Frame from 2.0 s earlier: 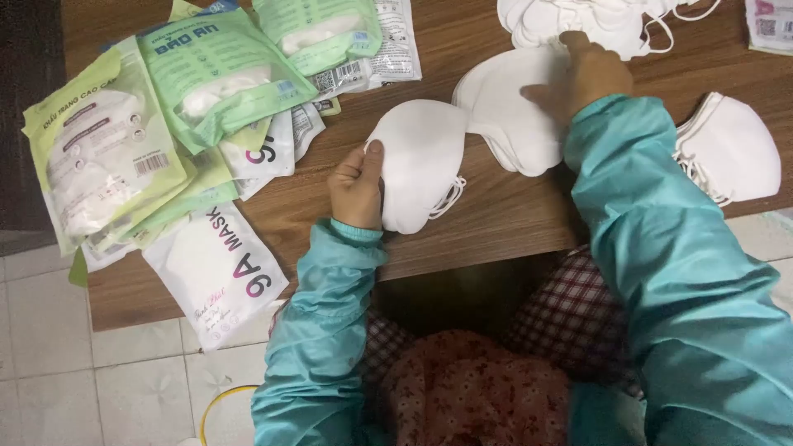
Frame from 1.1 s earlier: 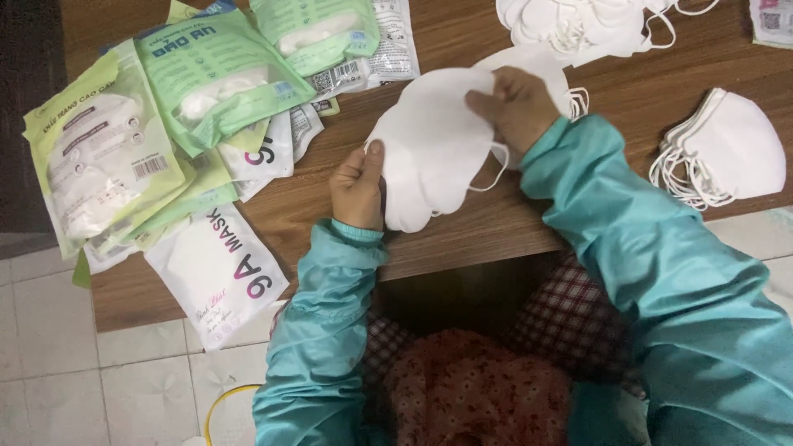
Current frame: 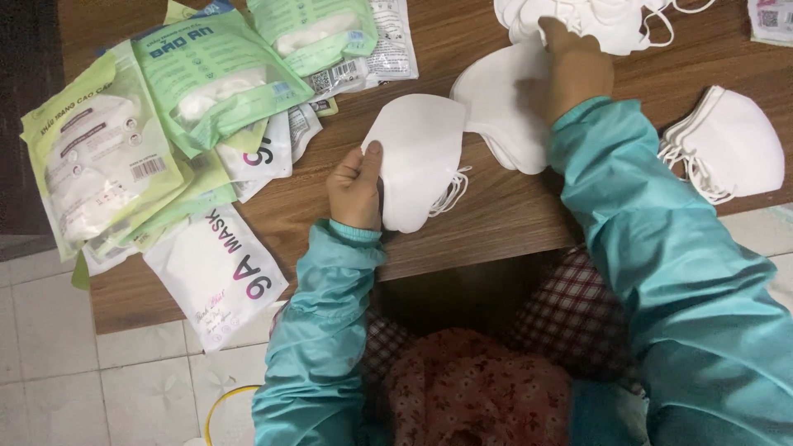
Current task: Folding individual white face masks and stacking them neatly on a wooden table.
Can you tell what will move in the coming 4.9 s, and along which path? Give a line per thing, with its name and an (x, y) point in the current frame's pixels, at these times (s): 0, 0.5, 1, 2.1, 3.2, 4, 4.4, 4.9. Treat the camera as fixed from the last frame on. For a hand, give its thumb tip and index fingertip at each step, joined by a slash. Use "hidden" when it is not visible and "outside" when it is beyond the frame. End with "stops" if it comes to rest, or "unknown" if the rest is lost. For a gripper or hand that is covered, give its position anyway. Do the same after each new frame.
stack of white folded masks: (415, 165) (404, 162) (413, 161) (408, 157) (409, 155) (409, 155) (409, 156) (402, 153)
single white folded mask: (506, 103) (471, 99) (415, 150) (405, 152) hidden hidden hidden hidden
single white folded mask: hidden hidden (509, 82) (509, 79) (409, 147) (410, 149) (410, 149) (402, 148)
single white folded mask: hidden hidden hidden hidden (492, 100) (492, 100) (500, 105) (514, 99)
right hand: (522, 86)/(543, 23) (501, 65)/(536, 75) (442, 119)/(457, 121) (535, 59)/(539, 44) (497, 83)/(514, 61) (522, 96)/(539, 52) (523, 102)/(530, 62) (514, 78)/(527, 56)

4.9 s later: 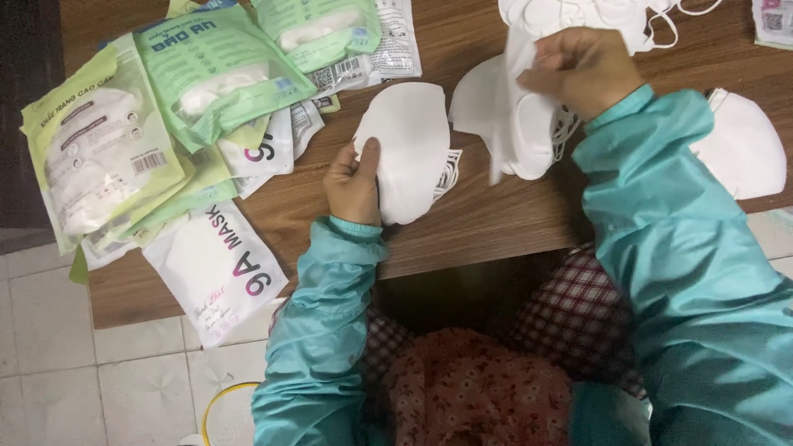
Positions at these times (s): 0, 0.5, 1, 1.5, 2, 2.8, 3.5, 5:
stack of white folded masks: (405, 152) (413, 167) (376, 142) (375, 144) (416, 166) (416, 149) (428, 143) (437, 177)
single white folded mask: (518, 99) (435, 143) (377, 134) hidden hidden hidden hidden hidden
small pile of white masks: (498, 111) (498, 111) (510, 95) (499, 85) (544, 47) stops
left hand: (372, 141)/(375, 135) (368, 138)/(390, 131) (336, 136)/(339, 123) (347, 137)/(349, 120) (388, 155)/(398, 140) (366, 133)/(384, 133) (393, 109)/(397, 110) (392, 126)/(414, 149)
right hand: (518, 78)/(531, 56) (456, 124)/(459, 101) (473, 166)/(476, 89) (511, 122)/(479, 83) (469, 162)/(446, 76) (431, 152)/(432, 134) (435, 149)/(439, 126) (473, 114)/(448, 95)

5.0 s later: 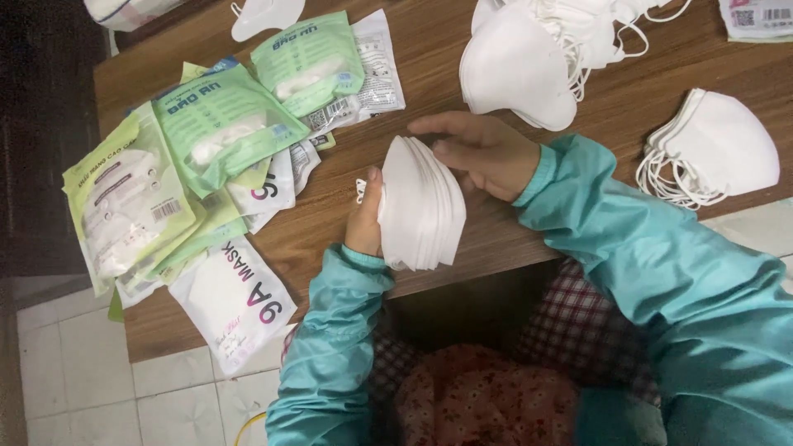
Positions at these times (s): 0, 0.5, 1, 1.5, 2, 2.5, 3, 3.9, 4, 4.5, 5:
left hand: (371, 162)/(394, 180) (371, 159)/(408, 154) (369, 171)/(402, 158) (370, 174)/(404, 160) (374, 169)/(411, 155) (367, 175)/(401, 162) (375, 170)/(411, 158) (367, 177)/(404, 165) stops
right hand: (445, 144)/(424, 128) (437, 163)/(423, 148) (424, 168)/(419, 162) (424, 169)/(409, 142) (423, 166)/(414, 163) (426, 155)/(415, 151) (428, 167)/(410, 139) (425, 164)/(413, 160) (425, 163)/(413, 155) (428, 159)/(412, 161) (425, 171)/(413, 162)

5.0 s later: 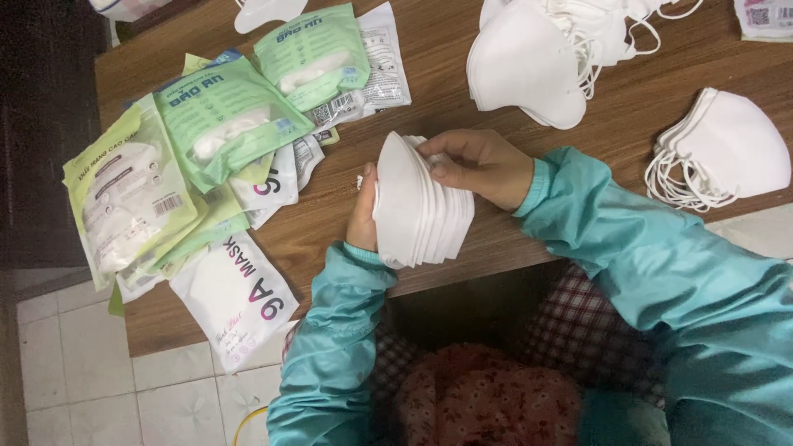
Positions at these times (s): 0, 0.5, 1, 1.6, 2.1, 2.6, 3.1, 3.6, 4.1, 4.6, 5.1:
stack of white folded masks: (421, 201) (422, 201) (422, 200) (424, 199) (424, 200) (424, 199) (423, 209) (406, 136) (358, 139) (345, 139) (283, 145)
white and pink 9A mask pouch: (766, 17) (766, 17) (766, 17) (766, 17) (766, 17) (766, 17) (766, 17) (766, 17) (766, 17) outside (608, 5)
left hand: (372, 166)/(408, 156) (373, 166)/(408, 157) (378, 167)/(414, 159) (376, 163)/(412, 159) (377, 161)/(412, 157) (376, 162)/(411, 165) (397, 178)/(394, 193) (395, 183)/(405, 168) (370, 167)/(361, 148) (360, 167)/(352, 148) (313, 171)/(301, 154)
right hand: (431, 166)/(418, 156) (433, 153)/(413, 153) (430, 171)/(411, 137) (427, 173)/(415, 161) (431, 160)/(415, 160) (435, 162)/(417, 132) (431, 199)/(420, 165) (446, 133)/(444, 104) (675, 4)/(674, 15) (719, 64)/(741, 32) (531, 50)/(541, 27)

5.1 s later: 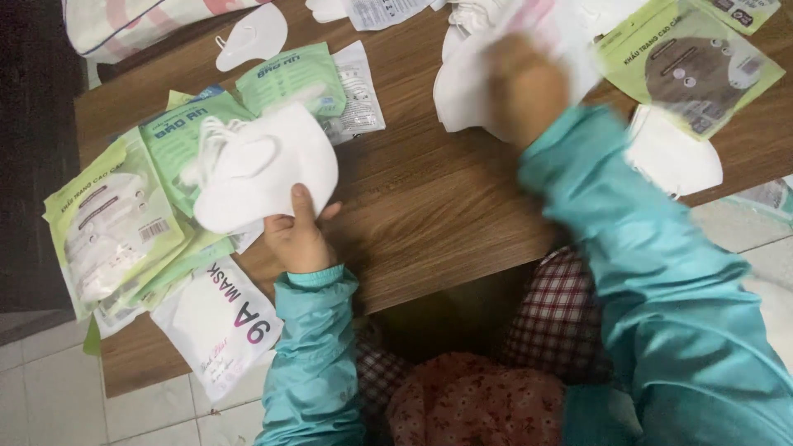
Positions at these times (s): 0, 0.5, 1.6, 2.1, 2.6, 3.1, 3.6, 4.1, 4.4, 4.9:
stack of white folded masks: (268, 167) (322, 164) (462, 106) (439, 120) (441, 138) (478, 178) (474, 223) (439, 260) (436, 261) (438, 243)
white and pink 9A mask pouch: (545, 37) (409, 213) (359, 215) (356, 220) (353, 230) (354, 230) (346, 233) (339, 230) (340, 233) (342, 226)
left hand: (297, 189)/(284, 176) (345, 185)/(340, 186) (430, 208)/(403, 185) (418, 216)/(392, 175) (407, 217)/(400, 202) (404, 215)/(393, 200) (378, 199)/(365, 203) (382, 213)/(367, 197) (386, 212)/(378, 194) (362, 213)/(361, 193)
right hand: (487, 76)/(494, 57) (377, 199)/(364, 159) (474, 101)/(472, 86) (457, 115)/(449, 94) (454, 130)/(443, 110) (477, 163)/(459, 152) (464, 207)/(448, 199) (429, 247)/(416, 242) (426, 247)/(413, 242) (431, 229)/(411, 219)

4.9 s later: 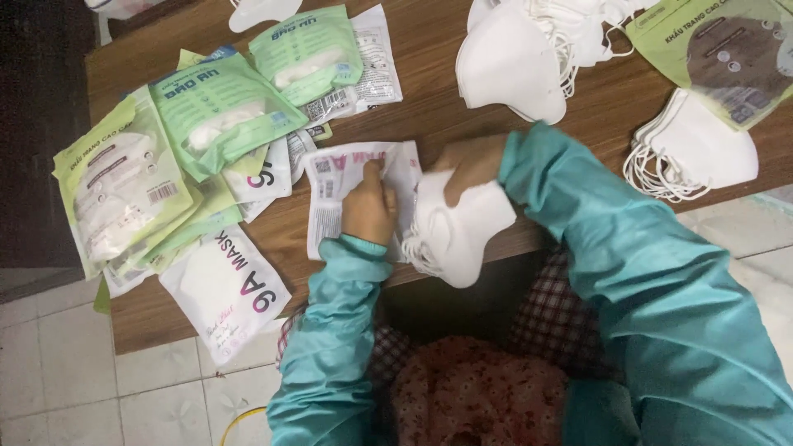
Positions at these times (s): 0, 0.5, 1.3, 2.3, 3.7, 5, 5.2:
stack of white folded masks: (456, 225) (442, 142) (424, 172) (382, 177) hidden hidden hidden
white and pink 9A mask pouch: (359, 201) (350, 195) (361, 195) (381, 178) hidden (289, 19) (289, 19)
left hand: (380, 188)/(381, 168) (367, 177)/(360, 151) (390, 177)/(382, 151) (426, 184)/(399, 175) (371, 139)/(315, 122) (385, 164)/(384, 151) (389, 167)/(389, 154)
right hand: (451, 210)/(430, 198) (455, 126)/(450, 115) (425, 156)/(426, 146) (422, 154)/(414, 142) (419, 12)/(409, 3) (515, 74)/(535, 15) (517, 68)/(527, 10)

